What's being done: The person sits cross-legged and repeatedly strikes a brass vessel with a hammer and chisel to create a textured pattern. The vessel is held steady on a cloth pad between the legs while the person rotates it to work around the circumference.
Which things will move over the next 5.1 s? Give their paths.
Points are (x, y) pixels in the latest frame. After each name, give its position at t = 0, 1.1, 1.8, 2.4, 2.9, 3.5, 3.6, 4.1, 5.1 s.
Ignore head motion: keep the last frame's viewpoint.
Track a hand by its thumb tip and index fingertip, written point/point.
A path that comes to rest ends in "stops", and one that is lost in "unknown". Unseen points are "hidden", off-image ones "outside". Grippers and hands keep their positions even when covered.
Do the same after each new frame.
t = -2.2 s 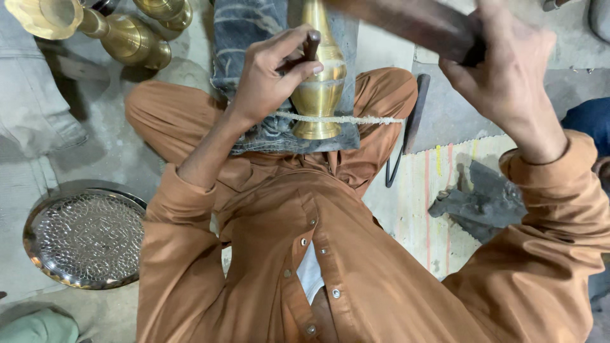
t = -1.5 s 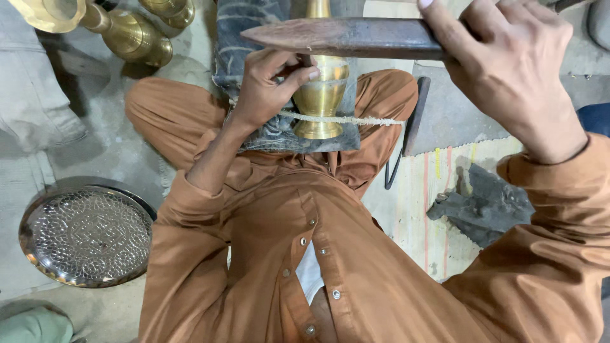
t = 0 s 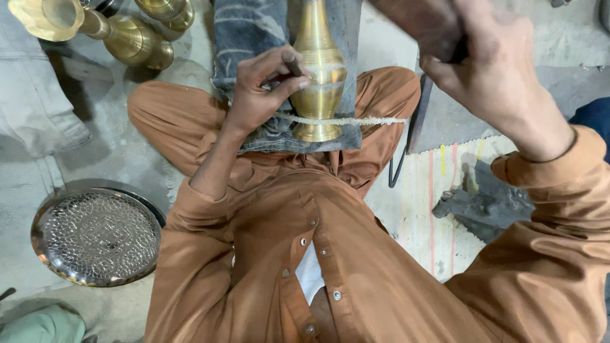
dark wooden striking stick: (424, 21) (349, 56) (345, 83) (325, 22) (377, 38) (385, 33) (405, 36) (465, 24) (456, 3)
small metal chisel: (290, 60) hidden outside outside outside (343, 23) (345, 21) (342, 21) (321, 11)
brass vase with grey bands: (317, 76) (317, 76) (310, 71) (309, 30) (338, 24) stops
left hand: (306, 80)/(301, 71) (301, 93)/(300, 81) outside/(280, 3) outside outside (332, 49)/(347, 14) (333, 48)/(347, 16) (330, 47)/(340, 17) (328, 34)/outside
right hand: (446, 55)/(445, 9) (432, 59)/(415, 16) (330, 146)/(354, 115) (310, 106)/(333, 77) (361, 102)/(374, 86) (383, 92)/(398, 72) (385, 86)/(402, 67) (418, 59)/(455, 22) (425, 31)/outside

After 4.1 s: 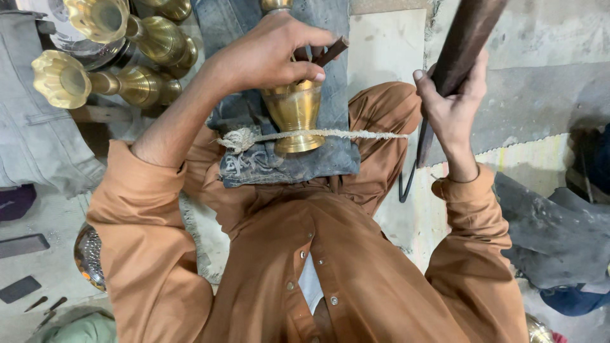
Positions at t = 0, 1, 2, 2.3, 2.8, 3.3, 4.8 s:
dark wooden striking stick: (465, 40) (445, 28) (482, 29) (441, 36) (433, 36) (436, 36) (402, 44)
small metal chisel: (331, 52) (305, 50) (298, 61) (301, 62) (302, 57) (306, 59) (324, 47)
left hand: (320, 78)/(328, 49) (314, 70)/(306, 35) (308, 76)/(302, 44) (311, 79)/(304, 49) (310, 79)/(305, 47) (312, 81)/(309, 54) (321, 73)/(321, 44)
right hand: (418, 77)/(453, 40) (417, 56)/(435, 8) (452, 55)/(473, 50) (425, 58)/(441, 35) (420, 54)/(433, 21) (417, 56)/(430, 19) (417, 71)/(434, 30)

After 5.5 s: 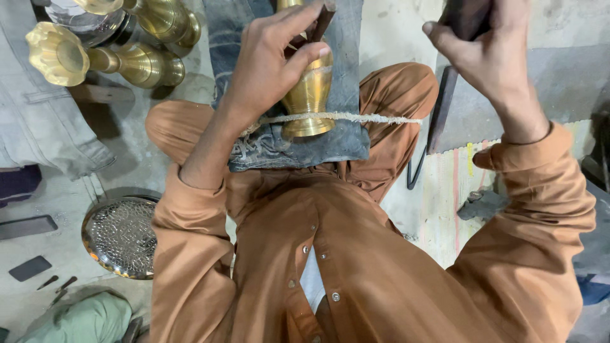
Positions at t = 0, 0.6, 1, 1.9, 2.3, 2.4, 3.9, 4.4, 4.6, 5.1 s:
dark wooden striking stick: (467, 15) (464, 14) (460, 18) (432, 56) (422, 67) (410, 60) hidden (448, 47) (398, 41) (387, 38)
small metal chisel: (321, 24) (311, 30) (309, 36) (295, 37) (303, 37) (303, 38) (311, 41) stops
left hand: (326, 46)/(320, 3) (320, 49)/(311, 13) (320, 55)/(309, 20) (309, 50)/(299, 36) (315, 49)/(302, 30) (311, 51)/(301, 37) (320, 54)/(310, 30) (318, 59)/(312, 22) stops
right hand: (432, 37)/(457, 8) (445, 28)/(469, 30) (443, 27)/(461, 14) (408, 83)/(427, 66) (408, 95)/(432, 58) (415, 89)/(428, 45) unknown

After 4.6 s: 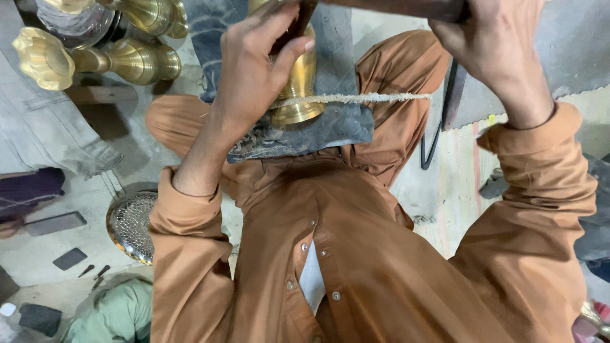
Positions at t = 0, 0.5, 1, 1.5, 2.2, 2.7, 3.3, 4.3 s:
dark wooden striking stick: (400, 7) (388, 4) (372, 7) (409, 23) (497, 36) (425, 52) (566, 31) outside
small metal chisel: (302, 21) (302, 18) (302, 25) (320, 30) (340, 54) (337, 33) (340, 44) (287, 23)
left hand: (308, 40)/(301, 2) (309, 40)/outside (310, 46)/(302, 7) (315, 59)/(323, 14) (326, 80)/(350, 44) (325, 68)/(345, 27) (323, 69)/(347, 36) (307, 42)/(291, 7)
right hand: (443, 13)/(455, 14) (432, 18)/(447, 9) (423, 29)/(442, 5) (416, 46)/(445, 6) (408, 82)/(452, 55) (409, 93)/(444, 64) (462, 69)/(545, 40) outside

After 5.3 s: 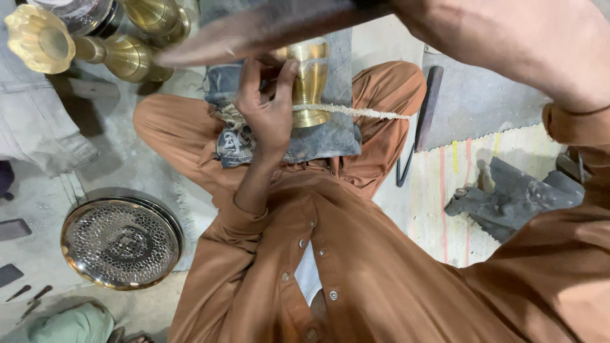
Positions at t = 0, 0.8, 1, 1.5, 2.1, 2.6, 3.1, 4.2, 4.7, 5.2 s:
dark wooden striking stick: hidden (284, 17) (320, 12) (398, 23) (441, 29) (407, 27) (376, 22) (338, 35) (339, 38) (400, 52)
small metal chisel: (270, 61) (272, 63) (285, 52) (303, 27) (304, 31) (302, 27) (301, 27) (279, 99) (275, 120) (246, 61)
brass vase with grey bands: (306, 67) (306, 67) (306, 67) (306, 67) (306, 67) (306, 67) (306, 67) (294, 52) (294, 53) (300, 59)
left hand: (293, 64)/(279, 49) (294, 64)/(280, 54) (302, 60)/(290, 50) (314, 48)/(303, 16) (312, 51)/(304, 22) (311, 50)/(302, 19) (310, 51)/(298, 21) (274, 110)/(272, 98) (274, 129)/(271, 119) (271, 78)/(254, 49)

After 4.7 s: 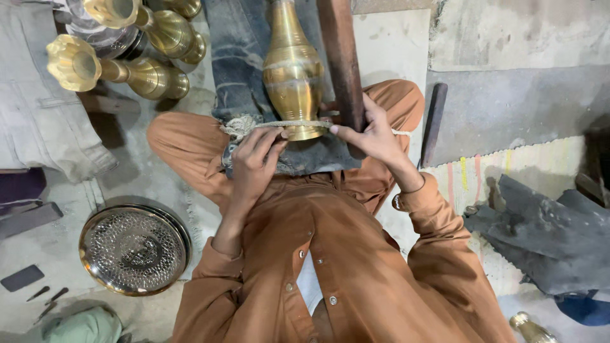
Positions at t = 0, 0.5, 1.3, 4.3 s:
dark wooden striking stick: (341, 59) (400, 71) (413, 34) hidden
small metal chisel: (280, 135) (252, 80) (293, 57) (282, 68)
left hand: (279, 144)/(276, 134) (275, 96)/(260, 69) (306, 72)/(300, 48) (301, 75)/(282, 51)
right hand: (333, 128)/(335, 93) (396, 117)/(399, 88) (431, 78)/(440, 30) (443, 8)/(455, 6)

